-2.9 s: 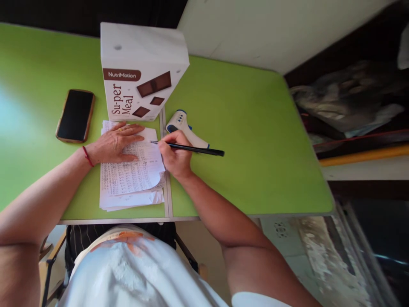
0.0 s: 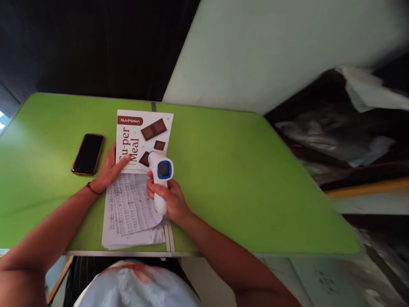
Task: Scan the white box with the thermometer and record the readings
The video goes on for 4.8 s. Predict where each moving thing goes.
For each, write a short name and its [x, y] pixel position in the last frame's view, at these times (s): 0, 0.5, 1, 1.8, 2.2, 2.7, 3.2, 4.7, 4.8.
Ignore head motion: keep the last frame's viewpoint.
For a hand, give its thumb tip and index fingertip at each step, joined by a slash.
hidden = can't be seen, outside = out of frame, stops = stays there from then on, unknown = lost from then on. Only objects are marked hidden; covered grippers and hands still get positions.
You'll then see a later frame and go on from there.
white Super Meal box: [142, 139] [142, 139] [141, 138] [142, 137] [142, 137] [142, 137] [143, 140] hidden [133, 128]
white and blue infrared thermometer: [160, 178] hidden hidden [153, 177] [153, 178] [153, 177] [152, 182] [186, 165] [186, 165]

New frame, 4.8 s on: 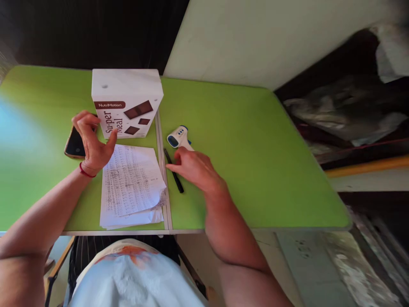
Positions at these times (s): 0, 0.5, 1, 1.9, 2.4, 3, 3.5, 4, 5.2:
black pen: [173, 171] [169, 154] [168, 165] [163, 166] [164, 165] [163, 165] [163, 166] [166, 165] [158, 165]
left hand: [116, 132]/[101, 123] [139, 167]/[139, 154] [136, 164]/[137, 150] [134, 164]/[138, 151] [134, 164]/[137, 151] [135, 164]/[137, 151] [135, 163]/[137, 151] [135, 164]/[138, 150] [126, 145]/[119, 152]
right hand: [169, 162]/[173, 159] [165, 155]/[166, 144] [147, 165]/[149, 165] [144, 165]/[148, 169] [146, 165]/[149, 169] [146, 165]/[150, 168] [147, 164]/[150, 168] [149, 163]/[152, 167] [156, 155]/[146, 148]

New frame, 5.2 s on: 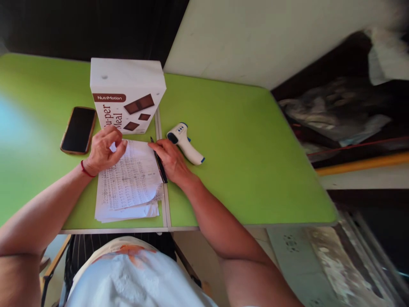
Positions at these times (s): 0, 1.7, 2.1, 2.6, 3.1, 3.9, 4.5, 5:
white Super Meal box: [127, 100] hidden [130, 105] stops
white and blue infrared thermometer: [184, 142] [178, 134] [168, 141] [151, 151] [147, 148] stops
black pen: [159, 161] [173, 159] stops
right hand: [155, 152]/[145, 145] [171, 143]/[177, 140] [155, 148]/[156, 148] [141, 158]/[142, 154] [138, 154]/[138, 152] [136, 155]/[137, 157] [135, 154]/[136, 156] [136, 156]/[138, 159]

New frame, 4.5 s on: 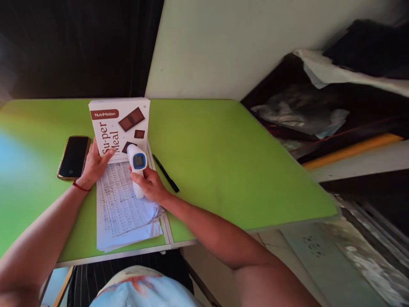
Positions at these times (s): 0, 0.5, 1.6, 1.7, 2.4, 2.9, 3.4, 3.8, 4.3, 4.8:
white and blue infrared thermometer: [137, 167] [138, 169] [138, 169] [138, 169] [138, 169] [174, 139] [174, 149] [178, 157] stops
left hand: [114, 150]/[110, 139] [116, 151]/[111, 141] [115, 151]/[111, 143] [115, 151]/[111, 144] [115, 152]/[111, 140] [111, 151]/[96, 131] [110, 152]/[94, 133] [117, 161]/[116, 155] [128, 177]/[132, 166] [132, 178]/[133, 167]
right hand: [130, 174]/[132, 175] [131, 175]/[135, 178] [131, 175]/[135, 178] [131, 175]/[135, 177] [131, 175]/[134, 177] [164, 153]/[171, 144] [172, 158]/[178, 152] [164, 163]/[158, 157] [154, 167]/[141, 166] [142, 179]/[145, 181]

